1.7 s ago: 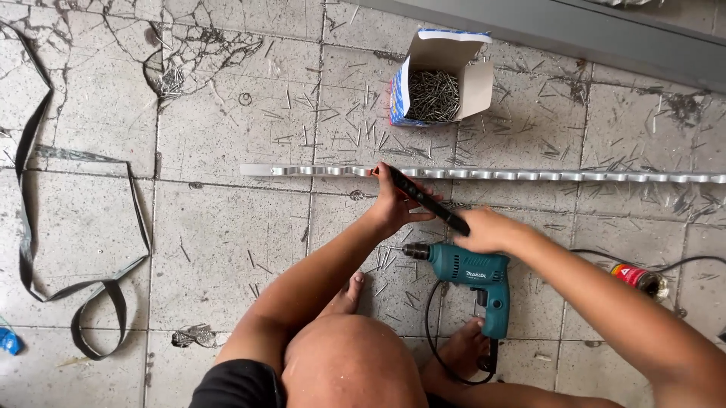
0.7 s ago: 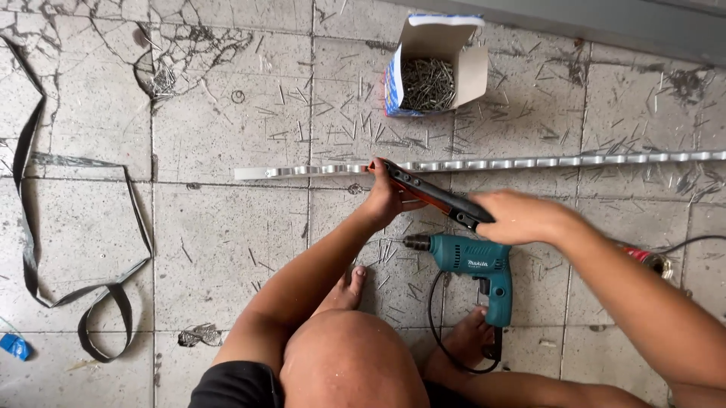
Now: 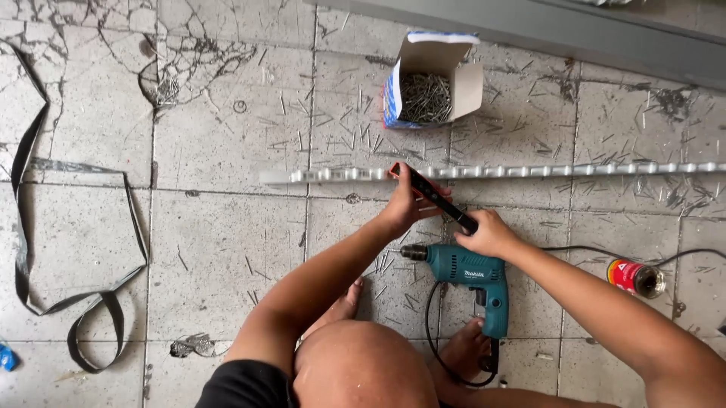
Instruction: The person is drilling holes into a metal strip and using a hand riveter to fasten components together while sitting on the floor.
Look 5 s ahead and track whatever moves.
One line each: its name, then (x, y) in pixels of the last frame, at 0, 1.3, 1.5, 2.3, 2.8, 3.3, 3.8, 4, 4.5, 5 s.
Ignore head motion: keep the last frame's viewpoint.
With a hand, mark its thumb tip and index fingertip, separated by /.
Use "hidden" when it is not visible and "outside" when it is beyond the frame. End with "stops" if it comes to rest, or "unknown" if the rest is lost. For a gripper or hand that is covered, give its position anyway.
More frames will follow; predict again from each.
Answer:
orange and black hand riveter: (431, 195) (536, 205) (481, 226) stops
teal electric drill: (471, 271) (471, 271) (471, 271) (474, 193) (457, 186) (453, 184) (419, 166) (412, 163) stops
long wavy silver metal strip: (510, 172) (506, 159) (504, 161) (496, 162) (496, 160) (502, 162) (554, 162) stops
left hand: (401, 159)/(435, 180) (369, 170)/(366, 155) (365, 174)/(367, 156) (374, 171)/(375, 159) (374, 170)/(373, 159) (372, 169)/(372, 160) stops
right hand: (457, 235)/(471, 236) (538, 270)/(543, 249) (508, 269)/(510, 266) (493, 228)/(505, 184) (485, 212)/(493, 174) (483, 209)/(482, 167) (460, 180)/(429, 133) (458, 180)/(422, 130) stops

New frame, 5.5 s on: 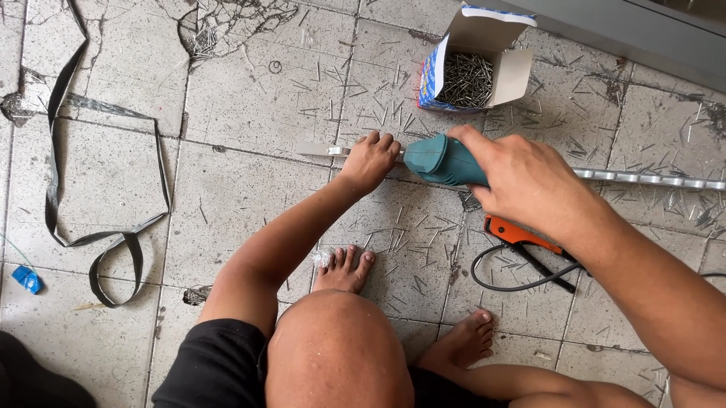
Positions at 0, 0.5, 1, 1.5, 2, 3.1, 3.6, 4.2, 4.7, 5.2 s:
orange and black hand riveter: (531, 241) (531, 241) (531, 241) (531, 241) (531, 241) (545, 244) (515, 201) (465, 158) (482, 194) (408, 195)
teal electric drill: (446, 161) (446, 163) (447, 164) (454, 163) (495, 198) (485, 271) stops
long wavy silver metal strip: (586, 173) (585, 174) (587, 172) (588, 174) (552, 170) (569, 165) (561, 130) stops
left hand: (392, 156)/(392, 147) (391, 155)/(391, 146) (390, 155)/(391, 147) (390, 158)/(388, 150) (393, 164)/(390, 148) (444, 183)/(446, 161) (499, 118)/(514, 128) (414, 80)/(449, 83) (470, 219)/(448, 196) (389, 228)/(379, 212)
right hand: (489, 183)/(459, 127) (488, 187)/(460, 132) (491, 187)/(461, 134) (490, 190)/(468, 137) (516, 229)/(513, 177) (544, 266)/(546, 239) (486, 252)/(473, 235) (461, 234)/(477, 237) (428, 235)/(443, 228) (473, 92)/(463, 82)

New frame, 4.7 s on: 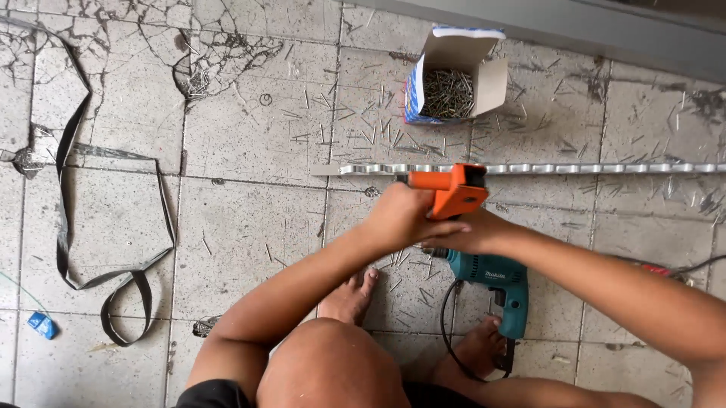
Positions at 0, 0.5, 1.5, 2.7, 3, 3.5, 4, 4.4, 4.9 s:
orange and black hand riveter: (454, 202) (391, 220) (396, 202) (469, 172) (479, 156) (440, 199) (426, 192) (453, 187) (456, 187)
long wavy silver metal strip: (550, 169) (550, 169) (550, 169) (550, 169) (550, 169) (526, 158) (520, 161) (564, 154) (564, 154)
small silver rivet: hidden hidden (461, 163) (535, 133) (445, 69) hidden hidden hidden hidden
left hand: (458, 223)/(435, 204) (386, 238)/(375, 225) (384, 227)/(374, 215) (468, 190)/(456, 170) (483, 177)/(473, 157) (388, 173)/(387, 161) (385, 178)/(383, 163) (433, 183)/(444, 188) (406, 152)/(445, 174)
right hand: (424, 242)/(439, 233) (453, 100)/(442, 92) (462, 173)/(454, 154) (428, 232)/(426, 224) (451, 230)/(450, 227) (461, 215)/(460, 250) (453, 214)/(462, 245) (461, 227)/(480, 235) (464, 236)/(478, 235)

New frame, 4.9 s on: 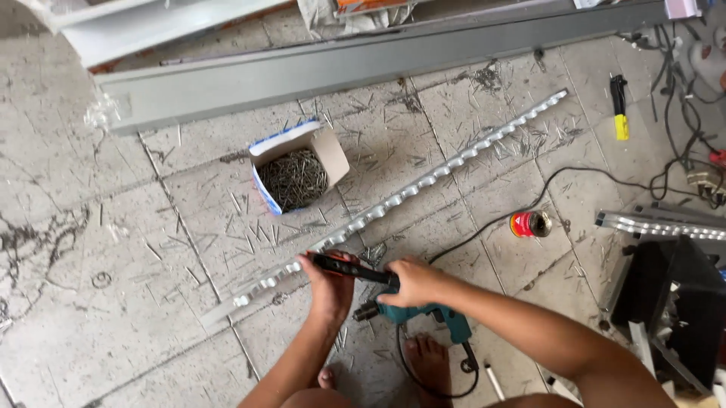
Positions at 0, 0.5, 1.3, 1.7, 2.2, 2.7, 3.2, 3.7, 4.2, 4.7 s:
orange and black hand riveter: (352, 270) (350, 274) (350, 264) (346, 259) (346, 258) (355, 254) (353, 262) (353, 256) (351, 251) (398, 246)
left hand: (289, 257)/(335, 256) (288, 258)/(335, 255) (281, 255)/(329, 251) (282, 253)/(327, 247) (282, 250)/(327, 246) (287, 244)/(325, 246) (286, 245)/(321, 247) (284, 243)/(325, 241) (284, 244)/(327, 241) (328, 304)/(318, 295)
right hand: (383, 300)/(392, 287) (384, 298)/(399, 288) (394, 287)/(409, 286) (384, 280)/(395, 274) (381, 284)/(392, 279) (390, 286)/(399, 274) (397, 288)/(405, 277) (405, 284)/(413, 277) (382, 275)/(392, 268) (432, 261)/(436, 252)

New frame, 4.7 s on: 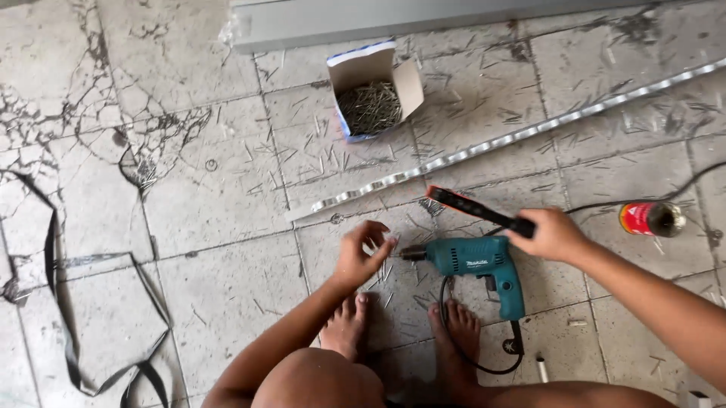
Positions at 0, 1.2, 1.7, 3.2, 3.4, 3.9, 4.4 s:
orange and black hand riveter: (479, 211) (503, 228) stops
teal electric drill: (475, 260) (469, 250) (351, 219) (283, 210) (264, 216) (235, 239) (212, 244)
long wavy silver metal strip: (522, 134) (525, 140) (479, 166) (463, 169) stops
left hand: (393, 238)/(386, 228) (358, 205)/(352, 192) (360, 213)/(352, 203) stops
right hand: (512, 233)/(519, 226) (492, 263)/(499, 247) (466, 238)/(450, 180) (441, 241)/(398, 196) (438, 238)/(388, 194) (445, 235)/(392, 192) (442, 234)/(389, 193)

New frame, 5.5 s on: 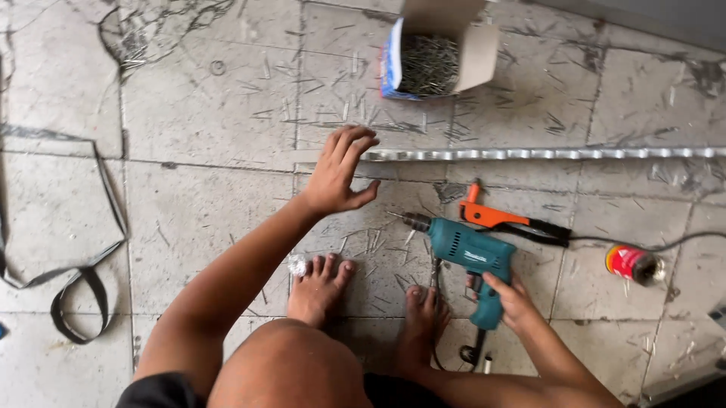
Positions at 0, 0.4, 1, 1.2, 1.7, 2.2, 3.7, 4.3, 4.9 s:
orange and black hand riveter: (510, 222) (518, 217) (471, 200) (431, 202) (319, 252) (330, 258) (511, 201) (418, 181) (412, 179)
long wavy silver metal strip: (539, 154) (568, 142) stops
small silver rivet: hidden hidden hidden hidden hidden (449, 40) (474, 127) hidden hidden
left hand: (378, 182)/(379, 140) (399, 233)/(400, 199) (441, 246)/(440, 194) (448, 230)/(429, 200) (344, 275)/(325, 258) (361, 263)/(344, 246) (529, 224)/(495, 181) (372, 205)/(367, 169) (371, 204)/(371, 168)
right hand: (486, 275)/(484, 258) (527, 227)/(527, 215) (461, 235)/(461, 231) (427, 245)/(439, 241) (439, 36)/(437, 52) (449, 46)/(455, 42) (430, 233)/(425, 211) (456, 197)/(462, 227) (441, 200)/(465, 204)

